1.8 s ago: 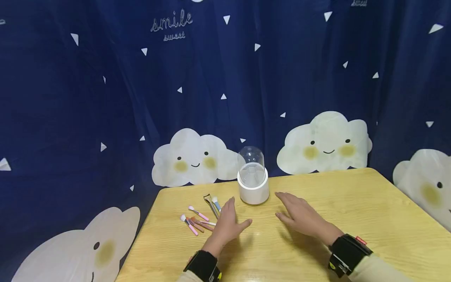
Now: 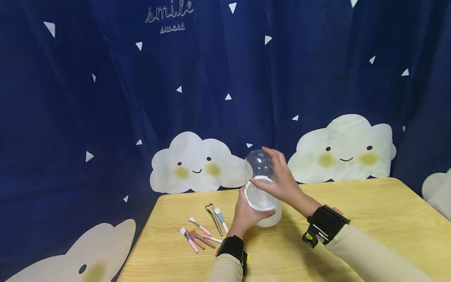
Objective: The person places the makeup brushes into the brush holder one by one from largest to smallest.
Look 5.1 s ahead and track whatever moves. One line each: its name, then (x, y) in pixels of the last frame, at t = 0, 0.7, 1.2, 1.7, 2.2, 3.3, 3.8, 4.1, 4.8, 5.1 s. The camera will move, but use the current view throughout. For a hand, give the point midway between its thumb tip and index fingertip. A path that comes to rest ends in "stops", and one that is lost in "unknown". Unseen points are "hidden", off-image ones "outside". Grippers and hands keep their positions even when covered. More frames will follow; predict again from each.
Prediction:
clear dome lid: (259, 168) (300, 190) (299, 194) (299, 193) (299, 193) (304, 191) stops
gold flat makeup brush: (214, 218) (214, 218) (214, 218) (214, 218) (214, 214) (266, 187) (287, 186) (297, 186) (281, 174) (273, 169)
left hand: (263, 197) (262, 197) (262, 196) (241, 204) (216, 218) (266, 197) (268, 187) (262, 192) stops
right hand: (260, 164) (299, 176) (300, 183) (300, 182) (299, 183) (273, 188) (286, 188) (295, 186) (280, 174) (272, 167)

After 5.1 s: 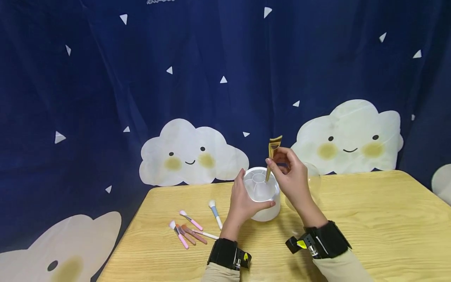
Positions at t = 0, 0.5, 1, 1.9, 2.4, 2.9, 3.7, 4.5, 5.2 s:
gold flat makeup brush: (271, 157) (265, 161) (264, 164) (263, 168) (262, 170) (261, 172) (255, 178) stops
left hand: (259, 185) (260, 185) (260, 186) (260, 186) (260, 185) (260, 186) (260, 186) (257, 185) (218, 207)
right hand: (271, 156) (266, 161) (266, 165) (264, 172) (264, 175) (263, 177) (264, 176) (267, 174) (271, 172)

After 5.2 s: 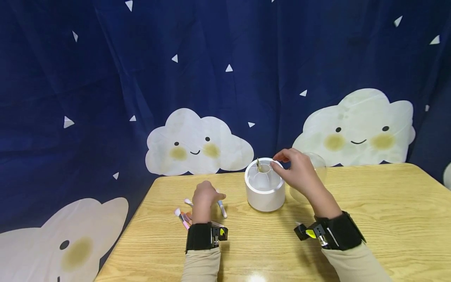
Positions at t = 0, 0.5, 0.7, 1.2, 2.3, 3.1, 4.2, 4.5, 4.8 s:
blue and white makeup brush: (221, 205) (221, 203) (221, 202) (224, 184) (264, 159) (274, 157) (276, 163) stops
left hand: (223, 197) (222, 207) (222, 206) (226, 190) (265, 170) (258, 165) (262, 175) stops
right hand: (276, 162) (275, 163) (275, 163) (275, 163) (266, 162) (275, 157) (278, 162) stops

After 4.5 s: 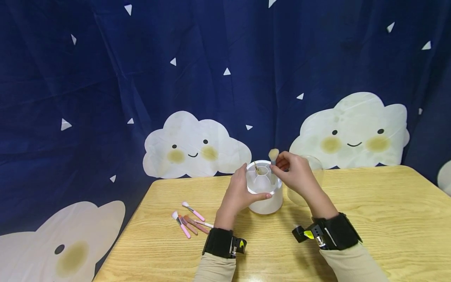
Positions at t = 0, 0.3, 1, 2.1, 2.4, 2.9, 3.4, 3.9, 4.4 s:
blue and white makeup brush: (273, 166) (273, 166) (273, 167) (271, 171) (271, 171) (271, 172) (271, 171) (271, 172) (272, 176)

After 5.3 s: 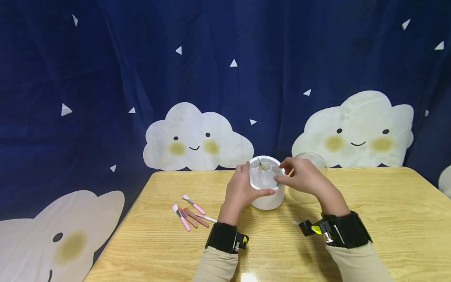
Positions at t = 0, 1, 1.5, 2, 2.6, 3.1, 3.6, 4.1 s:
left hand: (262, 176) (262, 176) (261, 178) (258, 180) (236, 179) (196, 197) (200, 205) (198, 200)
right hand: (280, 175) (283, 167) stops

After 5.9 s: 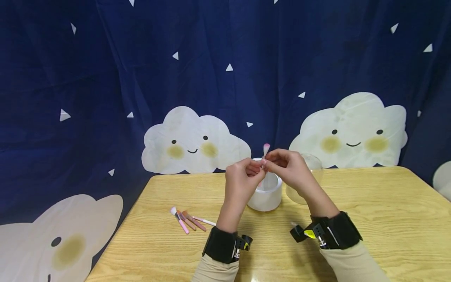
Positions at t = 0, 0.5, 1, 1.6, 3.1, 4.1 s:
pink makeup brush: (264, 160) (268, 159) (278, 160) (276, 162) (273, 168) (273, 169)
left hand: (265, 167) (266, 167) (248, 171) (252, 175) (259, 176) (260, 177)
right hand: (264, 162) (269, 160) (278, 158) (277, 160) (275, 167) (275, 167)

